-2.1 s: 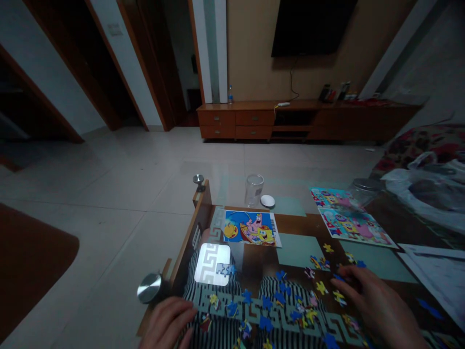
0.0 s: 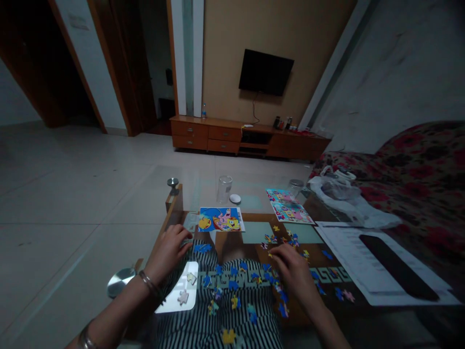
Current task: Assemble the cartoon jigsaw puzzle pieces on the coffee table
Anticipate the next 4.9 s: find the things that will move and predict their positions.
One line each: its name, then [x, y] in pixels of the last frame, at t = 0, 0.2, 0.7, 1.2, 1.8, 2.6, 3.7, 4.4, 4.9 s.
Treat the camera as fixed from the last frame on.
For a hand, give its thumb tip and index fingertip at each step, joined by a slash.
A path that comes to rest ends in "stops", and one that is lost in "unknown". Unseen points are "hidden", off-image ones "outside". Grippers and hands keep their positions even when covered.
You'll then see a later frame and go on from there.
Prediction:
blue puzzle piece: [243, 266] [243, 266] [244, 265] [225, 251] [215, 248] [239, 252] [244, 257] stops
left hand: [190, 241]/[191, 241] [186, 237]/[187, 238] [188, 240]/[189, 240] [194, 251]/[198, 248] [195, 254]/[200, 249] [188, 248]/[193, 243] [171, 309]/[181, 300] [202, 344]/[207, 345] [244, 346]/[240, 328]
right hand: [275, 255]/[270, 258] [292, 254]/[286, 251] [248, 269]/[248, 268] [233, 250]/[226, 251] [223, 249]/[216, 245] [245, 251]/[242, 251] [227, 300]/[205, 293] [253, 332]/[240, 332] [250, 326]/[238, 329]

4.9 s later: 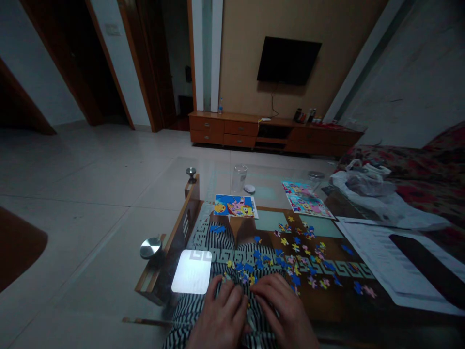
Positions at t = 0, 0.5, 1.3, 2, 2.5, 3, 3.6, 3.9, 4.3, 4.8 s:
yellow puzzle piece: hidden hidden [211, 246] [213, 240] [214, 239] stops
left hand: [255, 310]/[251, 296] [245, 314]/[242, 322] [207, 252]/[205, 242] [208, 244]/[210, 236] [211, 242]/[212, 237] [210, 241]/[212, 237] [209, 238]/[213, 236] [208, 238]/[213, 236] [209, 235]/[212, 234] [208, 234]/[212, 233]
right hand: [261, 296]/[250, 295] [265, 284]/[256, 283] [243, 240]/[233, 244] [240, 242]/[231, 245] [240, 241]/[232, 244] [241, 240]/[232, 245] [240, 241]/[232, 246] stops

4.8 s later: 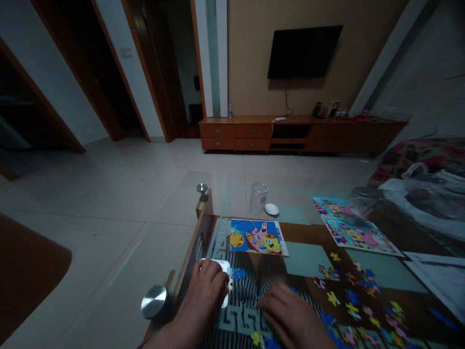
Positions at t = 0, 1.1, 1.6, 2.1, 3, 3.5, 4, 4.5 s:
left hand: [222, 283]/[228, 284] [232, 303]/[239, 293] [226, 307]/[236, 297] [230, 303]/[232, 296] [216, 290]/[230, 280] [226, 314]/[234, 285] [230, 323]/[235, 289] [233, 322]/[237, 291]
right hand: [269, 308]/[258, 316] [238, 277]/[232, 274] [239, 276]/[231, 274] [238, 274]/[230, 274] [236, 278]/[229, 274] stops

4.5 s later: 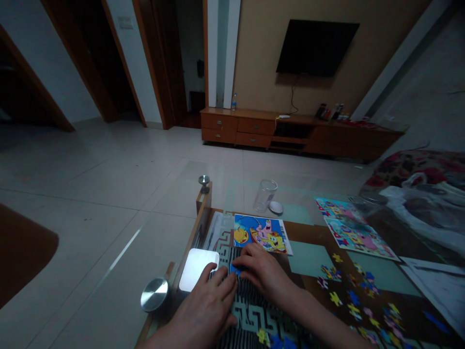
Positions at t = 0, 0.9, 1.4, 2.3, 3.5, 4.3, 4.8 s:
left hand: [238, 319]/[242, 288] [214, 288]/[233, 278] [214, 291]/[232, 280] [217, 292]/[233, 288] [215, 287]/[230, 288] [212, 290]/[231, 286] [228, 277]/[240, 274]
right hand: [239, 274]/[232, 268] [245, 280]/[236, 277] [240, 275]/[233, 277] [235, 294]/[233, 285] [239, 268]/[236, 274] [249, 275]/[241, 269] [244, 276]/[241, 271]

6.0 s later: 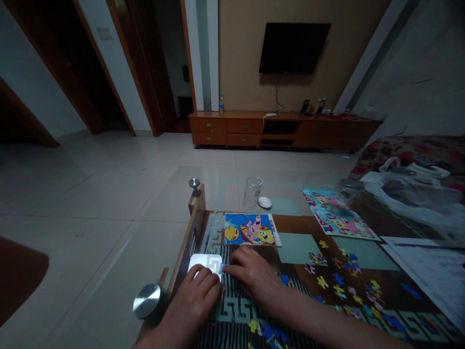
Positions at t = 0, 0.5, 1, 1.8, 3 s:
joined blue puzzle pieces: [223, 269] [230, 269] [230, 268] [230, 269] [233, 267]
yellow puzzle piece: [218, 280] [219, 300] stops
left hand: [216, 291]/[223, 295] [218, 272]/[225, 268] [221, 270]/[222, 268] [221, 275]/[228, 271] [222, 268]/[230, 262]
right hand: [230, 273]/[225, 276] [240, 271]/[235, 266] [240, 272]/[236, 268] [236, 270]/[231, 269] [242, 268]/[238, 266]

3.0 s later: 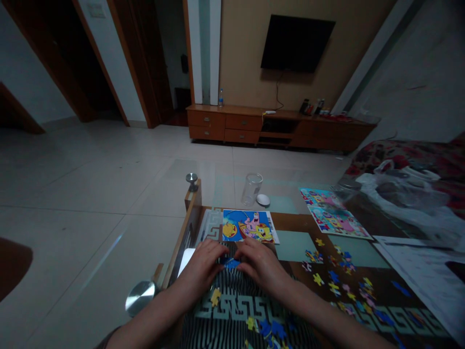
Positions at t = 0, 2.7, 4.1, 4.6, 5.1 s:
left hand: [219, 265]/[228, 259] [215, 266]/[226, 266] [220, 271]/[227, 270] stops
right hand: [240, 265]/[237, 262] outside unknown

